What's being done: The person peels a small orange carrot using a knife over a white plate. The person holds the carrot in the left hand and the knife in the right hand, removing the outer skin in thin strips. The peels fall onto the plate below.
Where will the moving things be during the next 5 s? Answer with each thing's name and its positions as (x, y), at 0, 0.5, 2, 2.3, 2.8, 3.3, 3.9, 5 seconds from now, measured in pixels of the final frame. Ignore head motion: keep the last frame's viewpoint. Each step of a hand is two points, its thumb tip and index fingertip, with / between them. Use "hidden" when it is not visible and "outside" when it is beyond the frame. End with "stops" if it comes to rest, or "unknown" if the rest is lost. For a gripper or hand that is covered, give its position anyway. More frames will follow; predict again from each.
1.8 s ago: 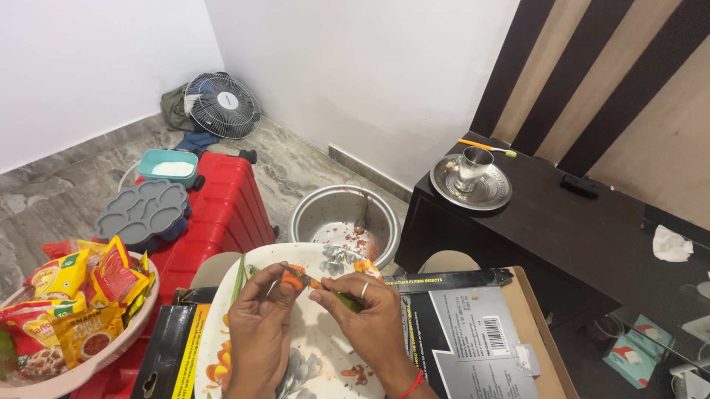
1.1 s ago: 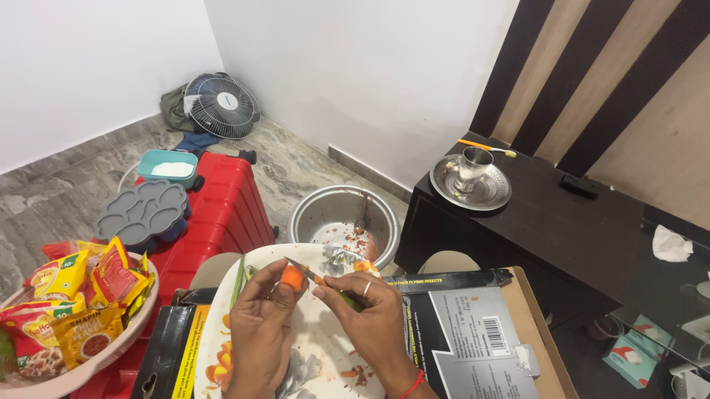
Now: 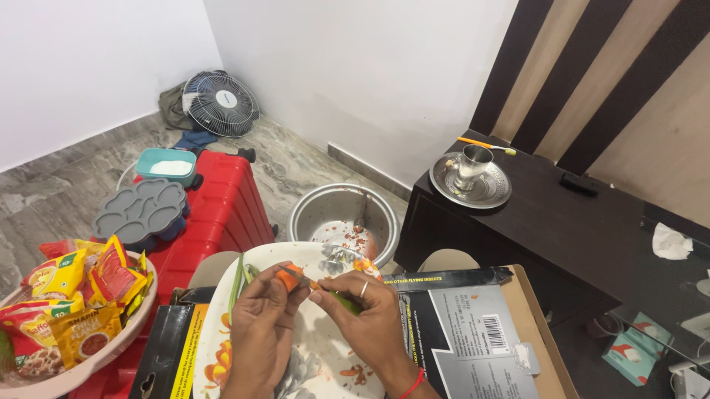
small orange carrot piece: (290, 278) (294, 280) (299, 283) (299, 284) (294, 284) (300, 282) stops
green-handled knife: (325, 290) (323, 288) (324, 291) (323, 291) (324, 287) (336, 288) (336, 279) (341, 269)
left hand: (278, 283)/(288, 267) (280, 285)/(297, 271) (282, 284)/(303, 272) (280, 283)/(302, 273) (277, 286)/(292, 272) (284, 285)/(300, 268) stops
right hand: (316, 297)/(319, 285) (318, 296)/(323, 283) (319, 299)/(322, 287) (319, 299)/(322, 286) (318, 296)/(323, 283) (326, 288)/(325, 282) (331, 283)/(331, 264) (333, 281)/(339, 260)

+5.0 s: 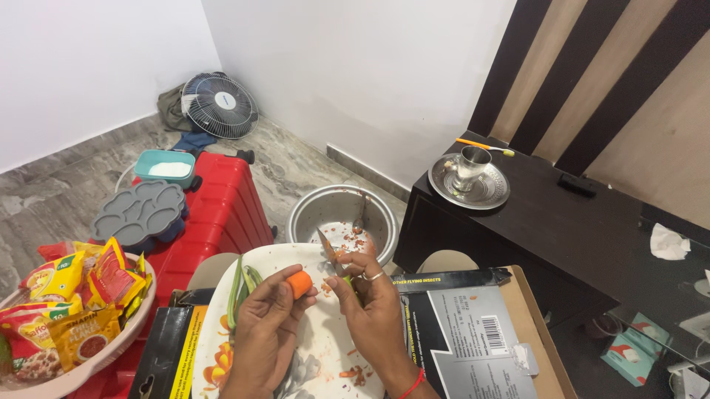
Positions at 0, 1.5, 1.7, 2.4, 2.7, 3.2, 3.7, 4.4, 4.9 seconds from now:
green-handled knife: (339, 270) (346, 273) (344, 272) (339, 270) (333, 278) (322, 297) (324, 295) (321, 297) (312, 315)
left hand: (284, 286)/(300, 270) (284, 285)/(299, 270) (283, 286)/(299, 270) (290, 289)/(299, 270) (295, 293)/(296, 266) (292, 291)/(294, 265) (294, 293)/(296, 268) stops
right hand: (331, 282)/(337, 262) (334, 280)/(344, 245) (335, 280)/(345, 245) (341, 275)/(334, 269) (336, 279)/(327, 284) (315, 302)/(317, 292) (328, 284)/(319, 304) (324, 285)/(317, 306) (308, 305)/(309, 324)

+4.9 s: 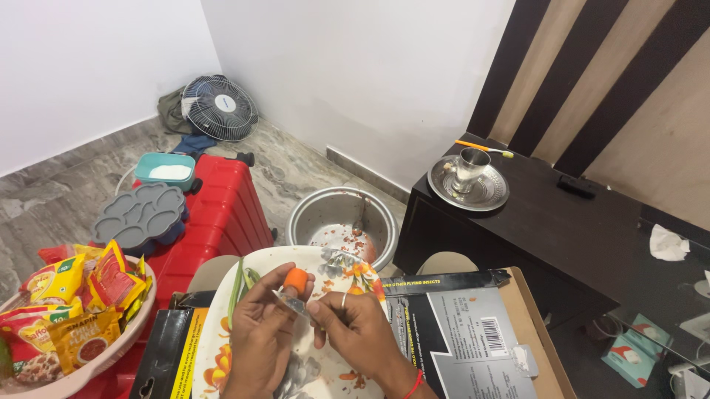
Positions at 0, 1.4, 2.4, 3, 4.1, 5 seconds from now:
green-handled knife: (313, 317) (323, 299) (320, 298) (322, 296) (322, 297) (318, 303)
left hand: (293, 301)/(290, 268) (293, 295)/(296, 271) (290, 293)/(290, 269) (285, 289)/(294, 270) (283, 287)/(300, 273) (277, 286)/(290, 289)
right hand: (309, 307)/(309, 327) (324, 289)/(320, 309) (321, 290)/(317, 308) (325, 288)/(319, 304) (326, 287)/(321, 305) (321, 295)/(317, 311)

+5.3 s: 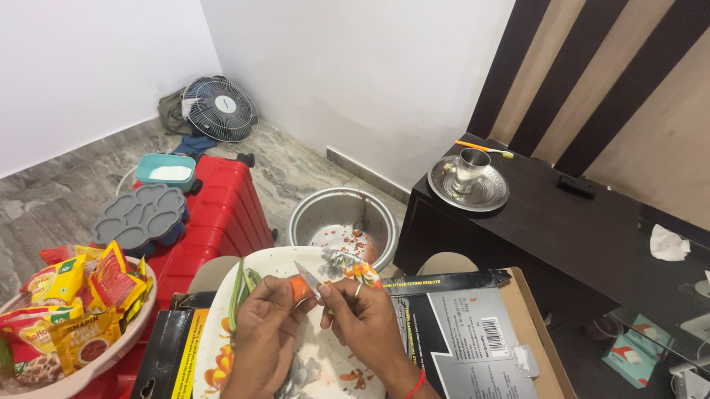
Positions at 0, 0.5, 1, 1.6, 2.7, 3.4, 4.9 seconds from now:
small orange carrot piece: (300, 288) (297, 284) (296, 282) (294, 281) (295, 281) (294, 281) (287, 279)
left hand: (282, 285)/(295, 287) (294, 295)/(296, 270) (295, 294)/(292, 272) (293, 296)/(290, 267) (295, 295)/(290, 269) (297, 294)/(291, 269) (291, 293)/(281, 268)
right hand: (323, 291)/(319, 306) (322, 290)/(315, 299) (321, 291)/(316, 299) (320, 292)/(315, 299) (326, 288)/(319, 298) (316, 302)/(320, 301) (311, 305)/(316, 300)

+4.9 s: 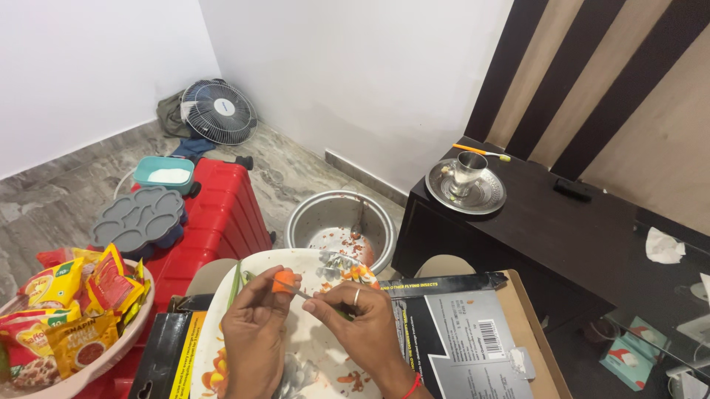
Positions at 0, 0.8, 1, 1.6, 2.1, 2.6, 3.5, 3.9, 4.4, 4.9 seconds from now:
small orange carrot piece: (285, 282) (290, 281) (285, 280) (288, 282) (286, 281) (293, 286) (289, 290) (290, 291) (297, 296) (295, 295)
left hand: (289, 296)/(280, 271) (292, 296)/(285, 272) (290, 295)/(283, 272) (291, 297)/(286, 274) (289, 297)/(285, 273) (294, 298)/(288, 281) (290, 300)/(289, 278) (294, 301)/(289, 280) (300, 303)/(295, 287) (298, 302)/(294, 286)
right hand: (309, 307)/(314, 302) (313, 306)/(314, 299) (310, 310)/(315, 304) (308, 311)/(313, 307) (309, 311)/(312, 309) (308, 311)/(312, 306) (319, 297)/(312, 312) (318, 298)/(312, 314) (319, 298)/(312, 314) (318, 297)/(315, 323)

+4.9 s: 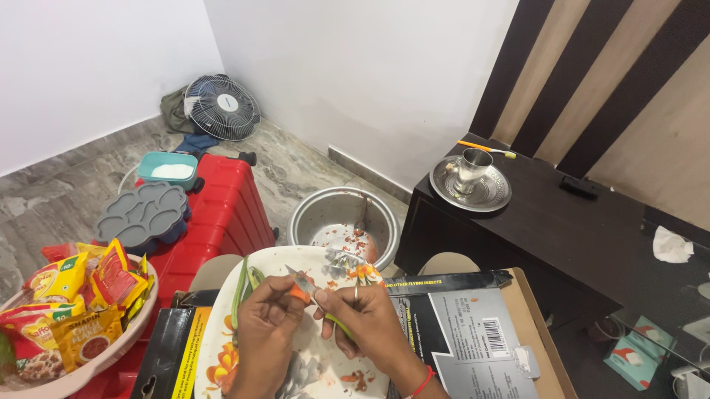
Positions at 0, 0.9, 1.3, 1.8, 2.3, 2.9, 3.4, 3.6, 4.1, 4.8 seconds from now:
small orange carrot piece: (300, 293) (297, 287) (300, 291) (303, 286) (310, 284) (308, 277) (298, 271) (299, 271) stops
green-handled knife: (317, 297) (321, 291) (319, 292) (322, 293) (324, 289) (323, 284) (322, 289) (322, 288) (324, 280) (327, 283)
left hand: (302, 300)/(299, 284) (297, 295)/(295, 274) (301, 298)/(296, 278) (302, 290)/(306, 278) (308, 289)/(308, 276) (306, 282)/(306, 264) (299, 272)/(301, 258) (300, 273)/(302, 258) (302, 266)/(303, 252) (301, 271)/(304, 252)
right hand: (323, 295)/(319, 321) (325, 292)/(319, 309) (321, 294)/(315, 312) (325, 290)/(317, 313) (328, 289)/(322, 311) (326, 281)/(322, 305) (320, 286)/(324, 311) (321, 285)/(323, 311) (323, 281)/(321, 296) (326, 280)/(323, 300)

